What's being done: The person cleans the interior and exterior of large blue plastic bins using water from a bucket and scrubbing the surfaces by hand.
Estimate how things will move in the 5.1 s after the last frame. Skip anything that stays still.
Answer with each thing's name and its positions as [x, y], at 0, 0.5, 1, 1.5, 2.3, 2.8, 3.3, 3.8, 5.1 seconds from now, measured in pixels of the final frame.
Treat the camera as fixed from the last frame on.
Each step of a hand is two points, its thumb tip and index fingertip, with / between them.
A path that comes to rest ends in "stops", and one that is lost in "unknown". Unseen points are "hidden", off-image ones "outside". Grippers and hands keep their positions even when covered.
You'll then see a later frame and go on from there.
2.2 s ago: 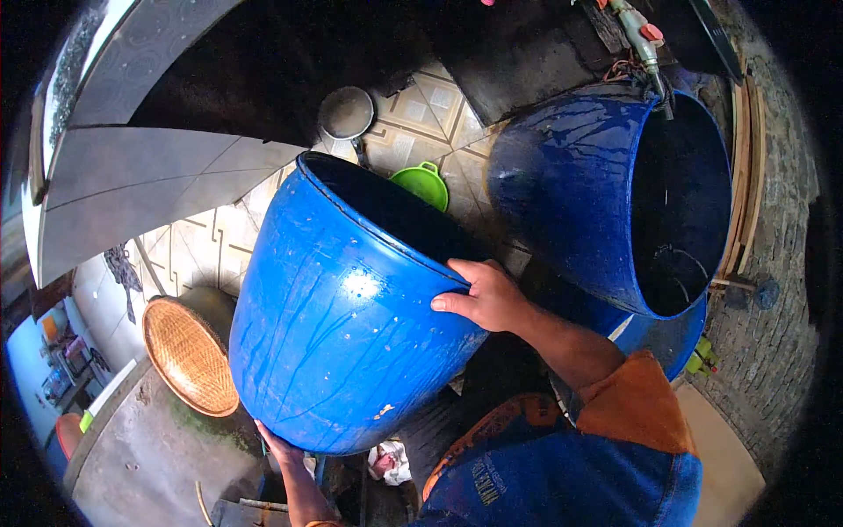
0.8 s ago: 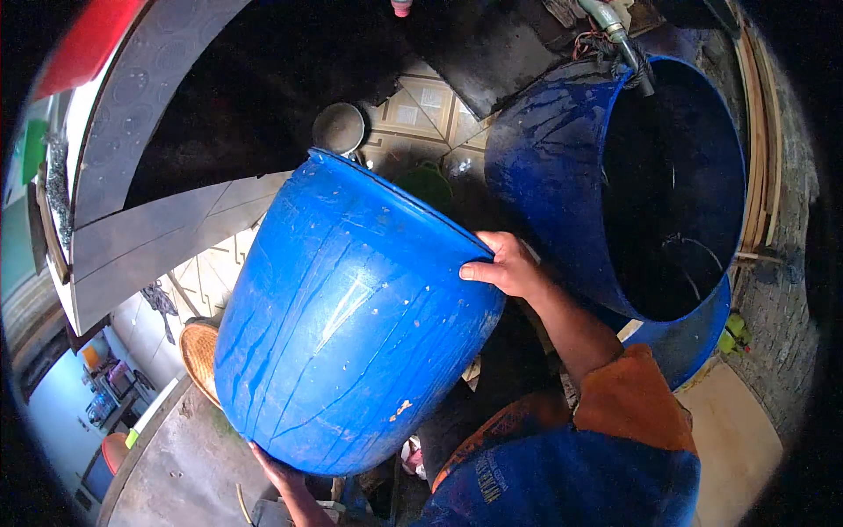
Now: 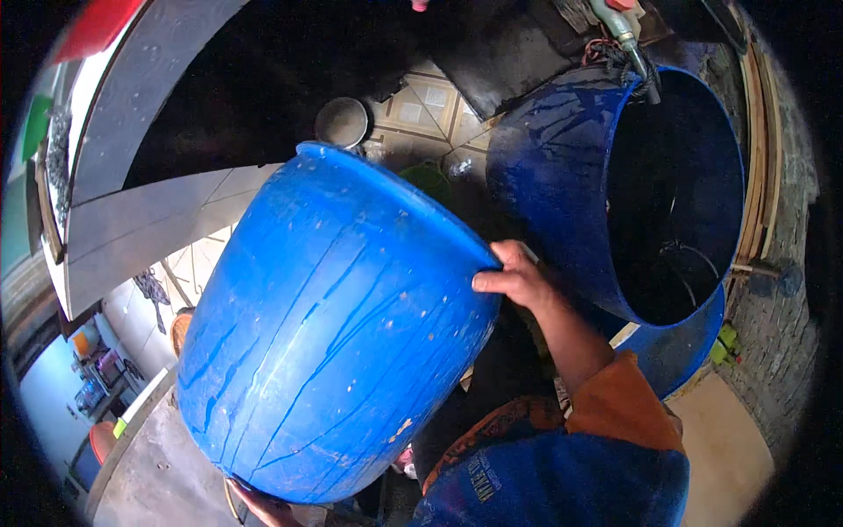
bright blue plastic bin with handles: [336, 327] [355, 314] [358, 304] [328, 355] [307, 341] stops
steel wool scrubber: [58, 165] [58, 165] [58, 165] [58, 165] [58, 165] [197, 418] [330, 412] [334, 402] [329, 372]
red plastic water dipper: [97, 26] [97, 26] [97, 26] [97, 26] [97, 26] [97, 26] hidden [680, 207] [314, 383]
left hand: [228, 480]/[236, 457] [277, 433]/[292, 413] [308, 410]/[317, 405] [377, 437]/[379, 435] [387, 423]/[380, 431] [276, 441]/[284, 409] [315, 394]/[308, 383] [319, 388]/[316, 376] [312, 356]/[307, 344]
right hand: [474, 285]/[465, 273] [403, 382]/[417, 363] [380, 448]/[371, 422] [413, 320]/[403, 283] [254, 263]/[213, 221] [234, 394]/[217, 404] unknown

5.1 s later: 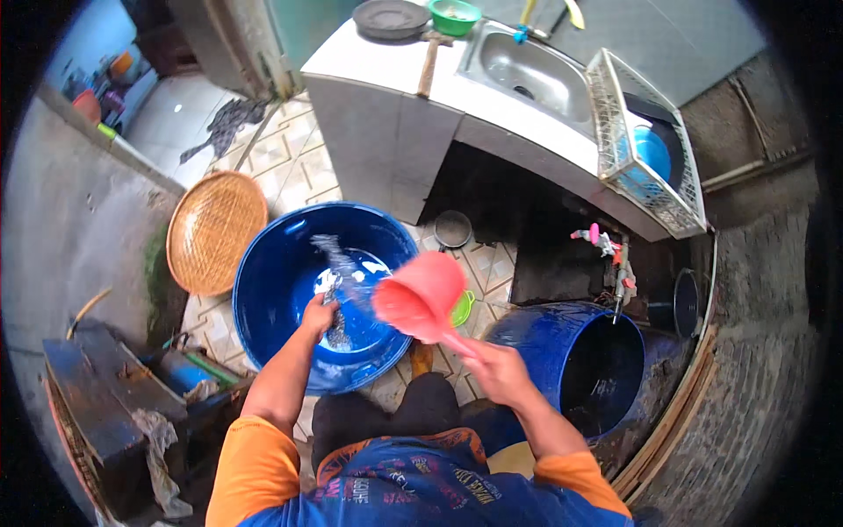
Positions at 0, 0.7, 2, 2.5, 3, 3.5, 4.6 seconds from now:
bright blue plastic bin with handles: [325, 296] [325, 296] [302, 292] [294, 296] [314, 297] [311, 305] [308, 289]
steel wool scrubber: [335, 323] [328, 291] [395, 280] [298, 331] [403, 326] [398, 338] [357, 264]
red plastic water dipper: [421, 298] [575, 139] hidden hidden hidden hidden hidden
left hand: [330, 304]/[328, 296] [331, 301]/[327, 286] [261, 361]/[230, 346] [260, 363]/[225, 351] [256, 361]/[224, 349] [252, 363]/[222, 349] [260, 367]/[225, 356]
right hand: [465, 361]/[459, 344] [590, 194]/[579, 190] [389, 275]/[402, 278] [305, 339]/[306, 331] [390, 322]/[397, 316] [391, 352]/[397, 349] [342, 278]/[353, 263]

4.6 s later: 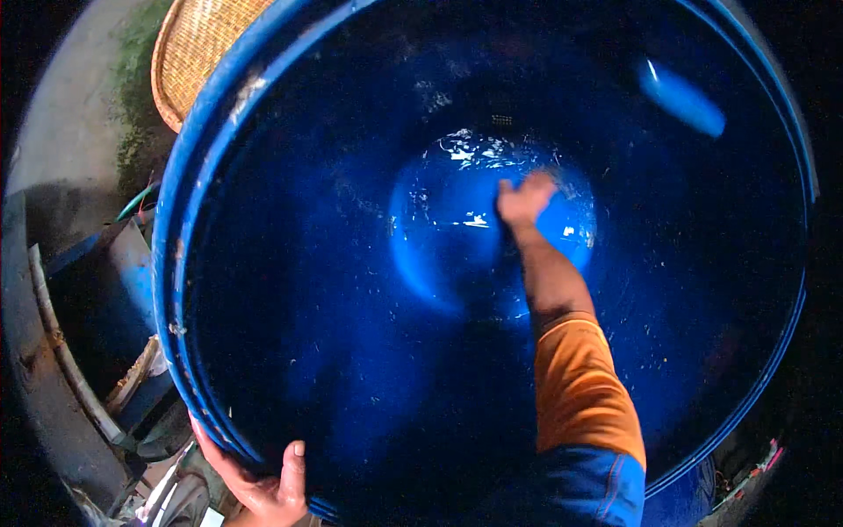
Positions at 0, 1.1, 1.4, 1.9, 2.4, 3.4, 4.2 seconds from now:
bright blue plastic bin with handles: [487, 250] [489, 247] [468, 246] [465, 255] [455, 250] [483, 238] [475, 235]
steel wool scrubber: [544, 180] [535, 151] [533, 143] [477, 313] [393, 229] [456, 192] [557, 186]
left hand: [284, 449]/[189, 410] [300, 449]/[202, 403] [303, 458]/[201, 417] [295, 462]/[194, 426] [295, 463]/[191, 427] [297, 456]/[191, 415] [302, 461]/[194, 419]
right hand: [505, 187]/[536, 174] [453, 138]/[465, 112] [483, 131]/[498, 115] [475, 330]/[458, 312] [421, 239]/[413, 215] [457, 218]/[470, 184] [527, 179]/[553, 172]

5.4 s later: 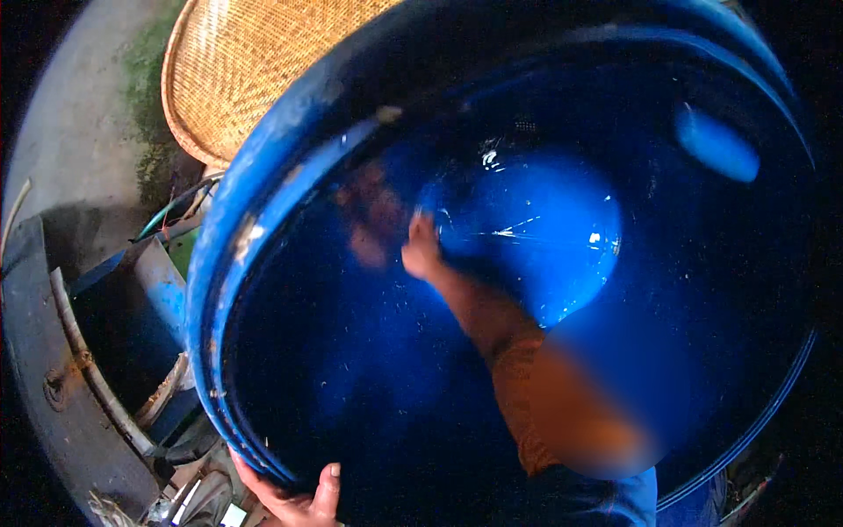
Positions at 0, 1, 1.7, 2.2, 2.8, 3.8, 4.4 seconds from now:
bright blue plastic bin with handles: [507, 257] [551, 308] [540, 287] [540, 272] [541, 265] stops
steel wool scrubber: [421, 219] [541, 320] [554, 223] [544, 213] [602, 199] [599, 235] [602, 239]
left hand: [335, 471]/[232, 431] [309, 453]/[213, 421] [307, 454]/[211, 424] [299, 456]/[209, 431] [321, 462]/[213, 422] [307, 461]/[210, 428] [309, 461]/[210, 426]
right hand: [429, 235]/[436, 207] [515, 320]/[534, 308] [525, 245]/[559, 224] [530, 244]/[552, 214] [567, 220]/[604, 202] [570, 238]/[602, 224] [570, 251]/[602, 236]

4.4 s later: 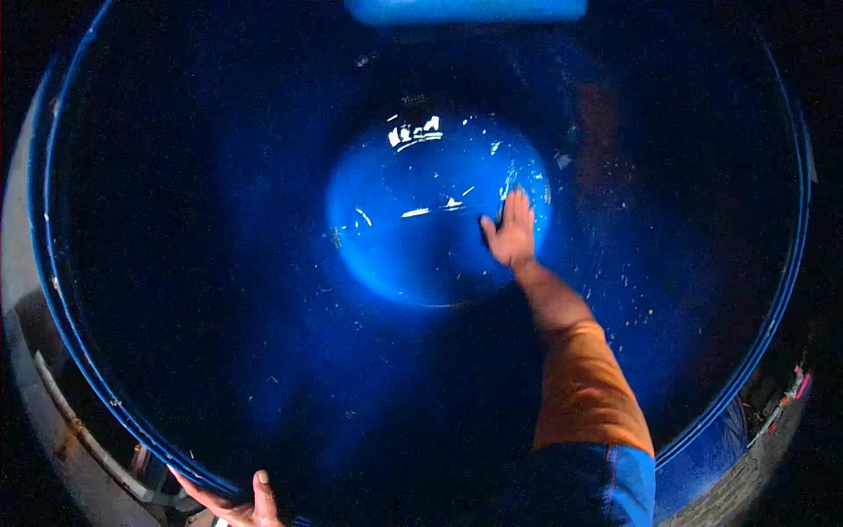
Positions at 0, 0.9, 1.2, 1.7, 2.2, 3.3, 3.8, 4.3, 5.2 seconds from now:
bright blue plastic bin with handles: [432, 237] [432, 245] [424, 253] [380, 267] [402, 280] [421, 265] [387, 290] [381, 296] [398, 398]
steel wool scrubber: [518, 194] [523, 263] [360, 262] [364, 286] [547, 197] [406, 312] [425, 316] [483, 299] [539, 316]
left hand: [255, 475]/[167, 456] [255, 476]/[164, 462] [264, 481]/[170, 460] [271, 482]/[173, 458] [258, 475]/[169, 453] [258, 474]/[169, 452] [260, 478]/[170, 454] [259, 475]/[169, 451] [260, 455]/[173, 429]
right hand: [487, 214]/[518, 190] [498, 264]/[518, 254] [340, 277]/[343, 271] [367, 293]/[367, 283] [529, 207]/[529, 191] [401, 319]/[396, 297] [424, 283]/[433, 270] [450, 302]/[448, 286] [497, 330]/[497, 310]

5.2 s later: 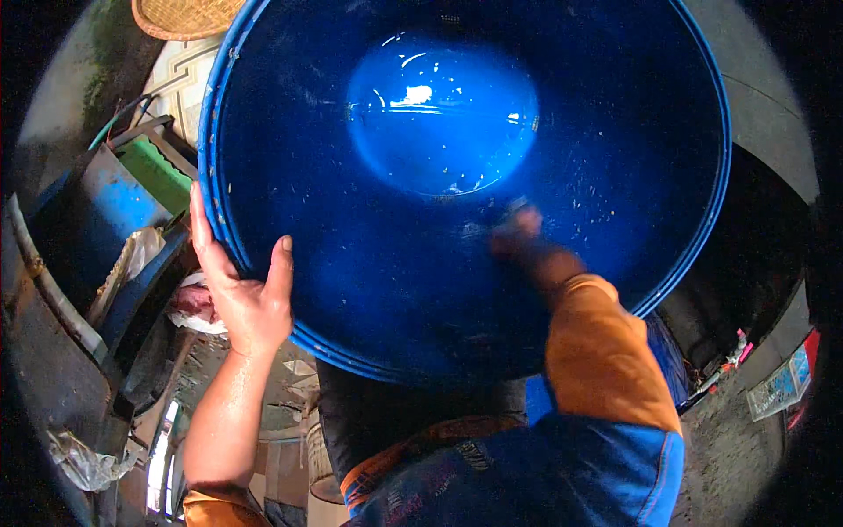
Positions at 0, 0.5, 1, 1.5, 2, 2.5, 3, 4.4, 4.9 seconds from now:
bright blue plastic bin with handles: [458, 158] [466, 167] [440, 148] [440, 163] [477, 179] [492, 188] [506, 173] [422, 173] [446, 150]
steel wool scrubber: [515, 215] [582, 178] [338, 142] [447, 236] [492, 268] [482, 296] [581, 313] [560, 182] [452, 204]
left hand: [280, 237]/[196, 185] [275, 233]/[193, 181] [280, 238]/[188, 191] [269, 239]/[182, 193] [274, 227]/[199, 175] [274, 217]/[202, 159] [349, 320]/[254, 313] [225, 206]/[184, 163] [173, 257]/[144, 211]
right hand: [477, 217]/[478, 204] [534, 221]/[544, 195] [325, 181]/[342, 149] [420, 241]/[424, 224] [472, 280]/[476, 263] [499, 310]/[494, 301] [582, 335]/[579, 321] [527, 206]/[534, 191] [430, 197]/[435, 180]

